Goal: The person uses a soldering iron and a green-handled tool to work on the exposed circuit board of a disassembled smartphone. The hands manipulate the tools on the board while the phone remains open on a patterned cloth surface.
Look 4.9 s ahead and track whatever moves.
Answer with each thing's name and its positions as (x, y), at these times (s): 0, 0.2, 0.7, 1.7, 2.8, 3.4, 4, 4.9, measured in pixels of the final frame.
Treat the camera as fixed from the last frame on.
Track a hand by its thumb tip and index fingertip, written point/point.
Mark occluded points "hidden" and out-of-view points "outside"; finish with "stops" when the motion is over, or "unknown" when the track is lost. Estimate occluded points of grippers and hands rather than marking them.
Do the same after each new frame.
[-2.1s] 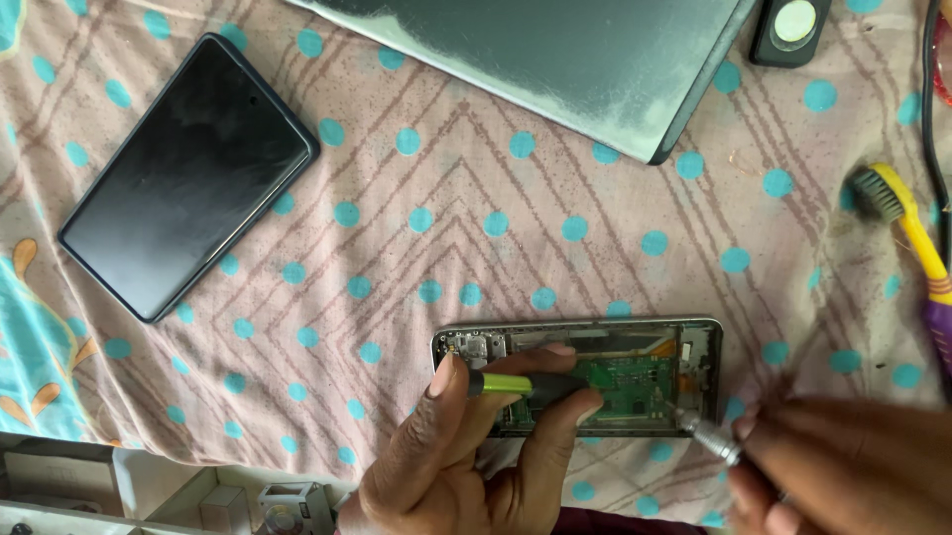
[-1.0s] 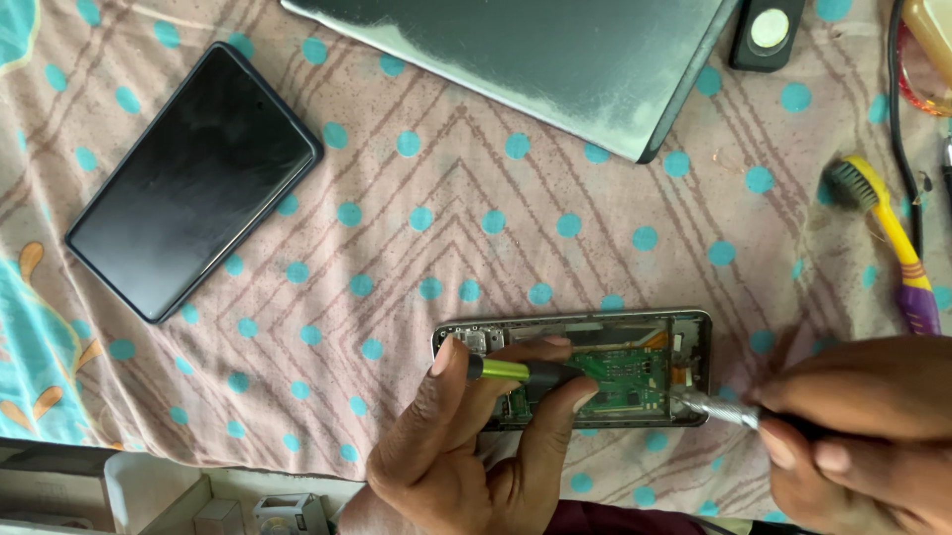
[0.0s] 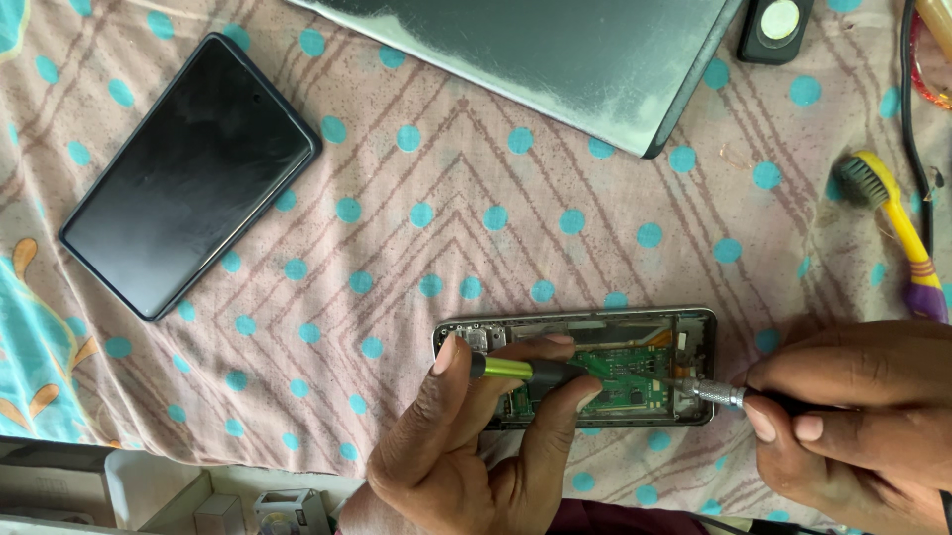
soldering iron with black handle: (754, 400) (755, 400) (755, 395) (757, 398) (756, 399) (755, 399) (758, 393) (739, 424)
left hand: (590, 396)/(448, 324) (582, 401)/(438, 324) (583, 394)/(438, 326) (582, 395)/(435, 311) (587, 397)/(433, 331) (587, 399)/(444, 308) (589, 398)/(445, 304) (585, 390)/(440, 354)
right hand: (748, 410)/(780, 417) (752, 412)/(784, 419) (751, 401)/(783, 410) (747, 406)/(767, 405) (742, 404)/(765, 405) (748, 403)/(775, 407) (750, 395)/(765, 399) (722, 413)/(753, 420)

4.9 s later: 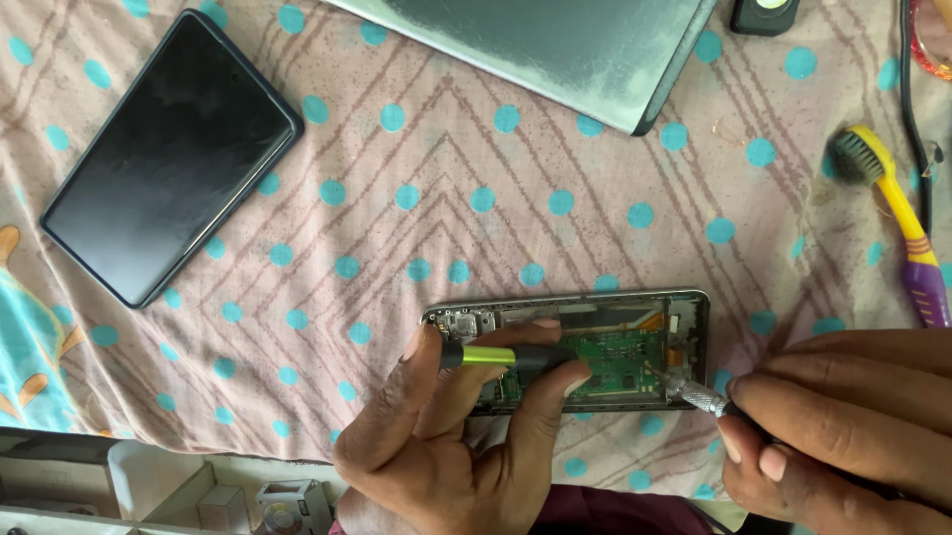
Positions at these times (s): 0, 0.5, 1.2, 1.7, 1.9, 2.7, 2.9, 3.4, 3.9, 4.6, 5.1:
soldering iron with black handle: (735, 413) (745, 411) (742, 384) (741, 405) (744, 395) (737, 390) (742, 389) (736, 394) (739, 406) (757, 384) (750, 372)
green and black screwdriver: (515, 357) (524, 358) (535, 374) (535, 370) (531, 367) (531, 366) (532, 366) (525, 365) (534, 360) (534, 363) (527, 362)
left hand: (577, 381)/(424, 346) (581, 381)/(427, 357) (567, 404)/(478, 345) (533, 378)/(527, 337) (553, 382)/(472, 333) (520, 399)/(507, 364) (551, 380)/(507, 329) (551, 379)/(455, 321) (582, 390)/(457, 346) (583, 383)/(454, 340) (584, 388)/(444, 341)
right hand: (717, 403)/(749, 409) (712, 415)/(748, 424) (716, 395)/(758, 407) (719, 413)/(766, 427) (719, 408)/(763, 423) (713, 382)/(743, 384) (725, 378)/(754, 386) (726, 393)/(753, 392) (720, 411)/(765, 426) (744, 380)/(789, 400) (748, 370)/(766, 377)

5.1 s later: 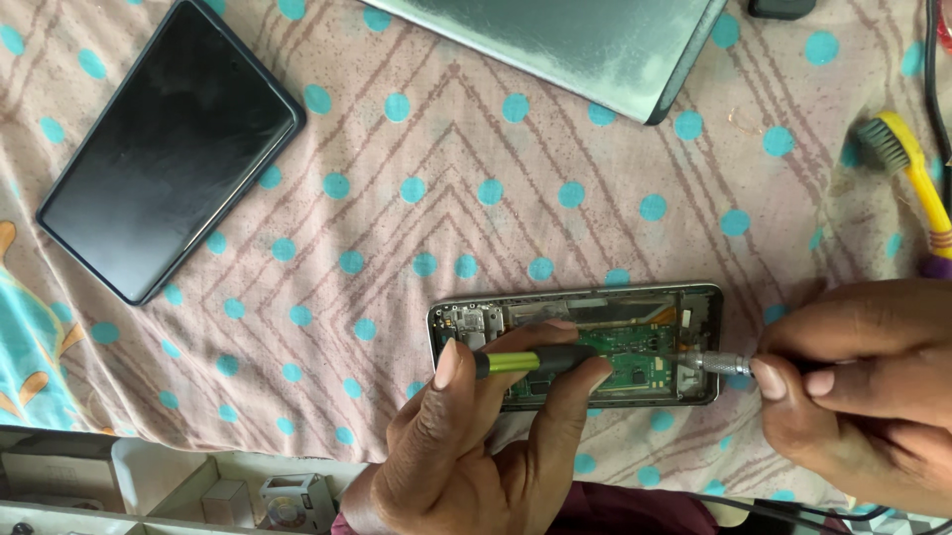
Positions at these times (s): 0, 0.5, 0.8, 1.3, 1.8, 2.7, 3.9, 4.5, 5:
soldering iron with black handle: (760, 366) (765, 361) (760, 384) (753, 383) (750, 397) (763, 369) (765, 378) (758, 412) (761, 412)
left hand: (594, 385)/(453, 340) (598, 377)/(442, 323) (577, 369)/(491, 312) (573, 378)/(508, 327) (568, 381)/(520, 325) (575, 375)/(516, 334) (592, 384)/(438, 326) (584, 365)/(505, 324) (592, 385)/(445, 314)
right hand: (759, 363)/(776, 370) (759, 360)/(778, 364) (741, 384)/(771, 406) (734, 377)/(773, 394) (719, 404)/(785, 419) (747, 370)/(789, 390) (744, 404)/(790, 424) (758, 427)/(790, 436) (742, 445)/(760, 445)

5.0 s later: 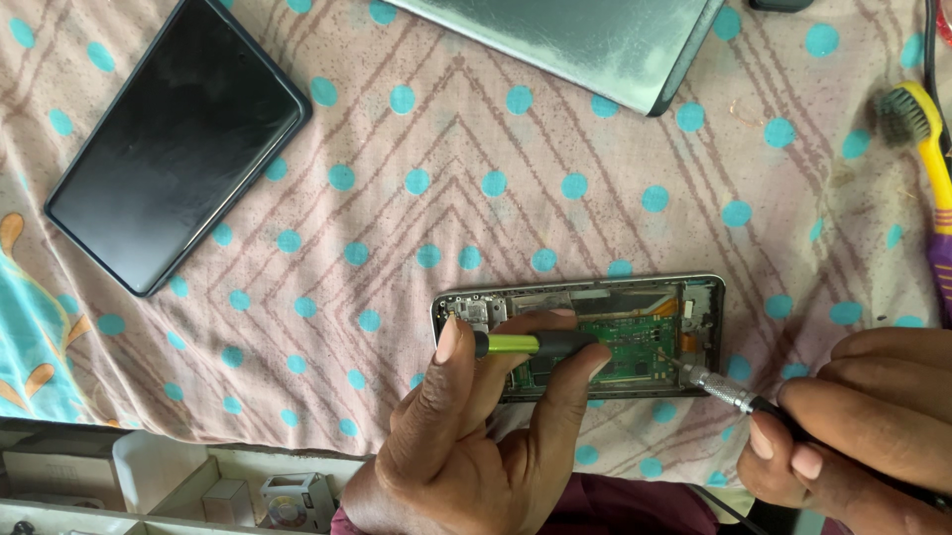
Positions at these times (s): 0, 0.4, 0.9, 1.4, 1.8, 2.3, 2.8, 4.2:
left hand: (592, 378)/(445, 304) (575, 371)/(511, 317) (581, 364)/(524, 319) (584, 373)/(458, 304) (590, 355)/(437, 290) (587, 378)/(441, 314) (586, 367)/(438, 307) (597, 364)/(503, 300)
right hand: (743, 440)/(760, 439) (739, 442)/(764, 444) (737, 423)/(754, 421) (736, 437)/(754, 439) (743, 432)/(758, 434) (740, 439)/(768, 443) (740, 443)/(770, 445) (728, 432)/(761, 444)

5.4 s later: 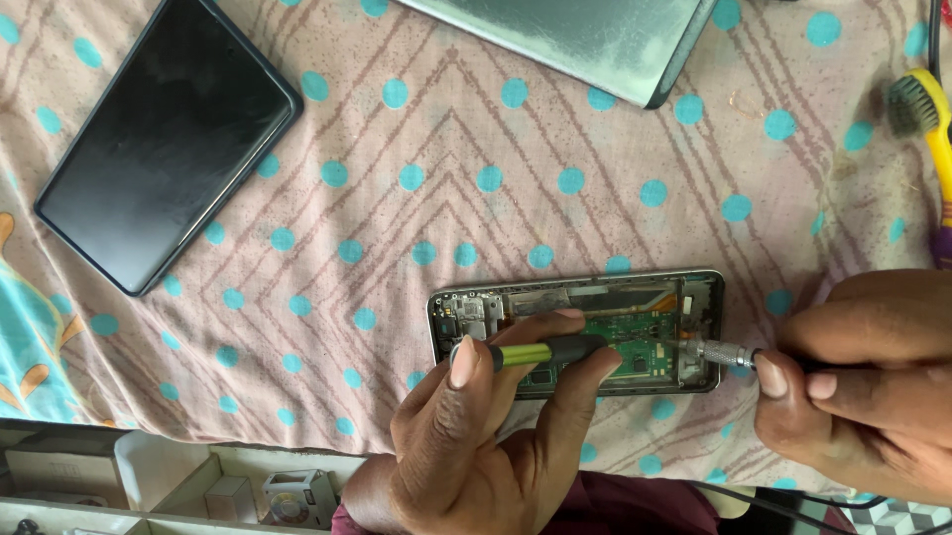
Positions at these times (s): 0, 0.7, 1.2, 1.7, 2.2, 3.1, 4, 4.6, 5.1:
soldering iron with black handle: (765, 358) (767, 360) (764, 357) (759, 366) (752, 364) (763, 363) (757, 387) (770, 354) (769, 358)
left hand: (612, 367)/(469, 322) (610, 358)/(451, 294) (606, 358)/(447, 289) (610, 364)/(449, 298) (603, 368)/(449, 322) (605, 366)/(448, 365) (603, 361)/(438, 360) (600, 360)/(447, 361) (609, 366)/(454, 362)
right hand: (753, 360)/(794, 383) (760, 371)/(796, 386) (749, 361)/(791, 381) (742, 369)/(797, 395) (730, 365)/(812, 360) (743, 373)/(791, 401) (722, 402)/(798, 425) (767, 351)/(801, 358) (755, 367)/(799, 389)

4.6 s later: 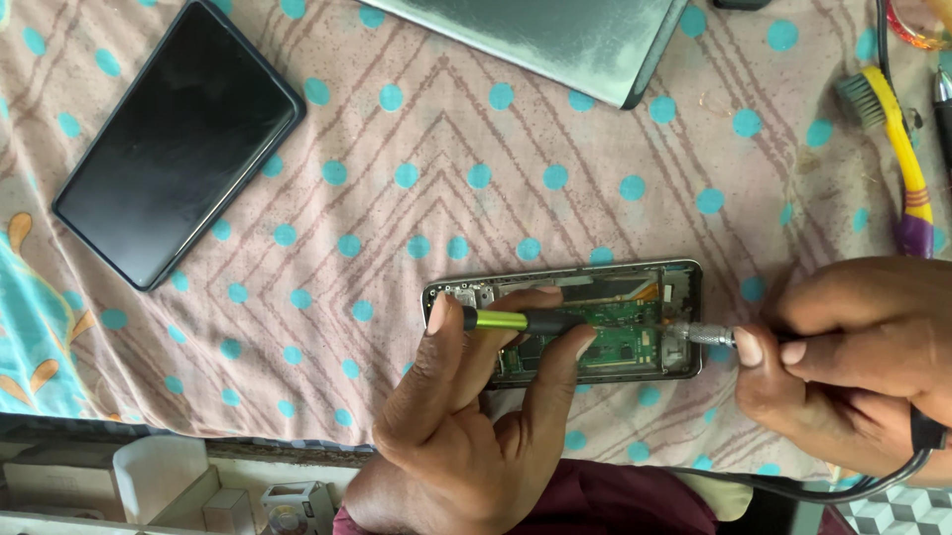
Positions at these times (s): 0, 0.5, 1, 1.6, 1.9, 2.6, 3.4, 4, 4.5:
soldering iron with black handle: (747, 339) (745, 341) (745, 350) (749, 360) (710, 421) (702, 353) (701, 380) (691, 434) (683, 424)
green and black screwdriver: (527, 321) (531, 321) (535, 322) (538, 326) (531, 345) (529, 339) (530, 338) (530, 347) (529, 346)
left hand: (583, 335)/(441, 321) (592, 340)/(447, 316) (584, 336)/(453, 331) (587, 342)/(460, 311) (590, 346)/(450, 348) (580, 349)/(434, 323) (586, 344)/(435, 336) (579, 344)/(440, 349) (583, 347)/(434, 340)
right hand: (743, 337)/(775, 342) (732, 349)/(774, 369) (732, 341)/(807, 359) (702, 354)/(776, 376) (687, 434)/(769, 490) (682, 383)/(754, 373) (673, 412)/(747, 403) (667, 493)/(678, 460) (686, 500)/(716, 518)

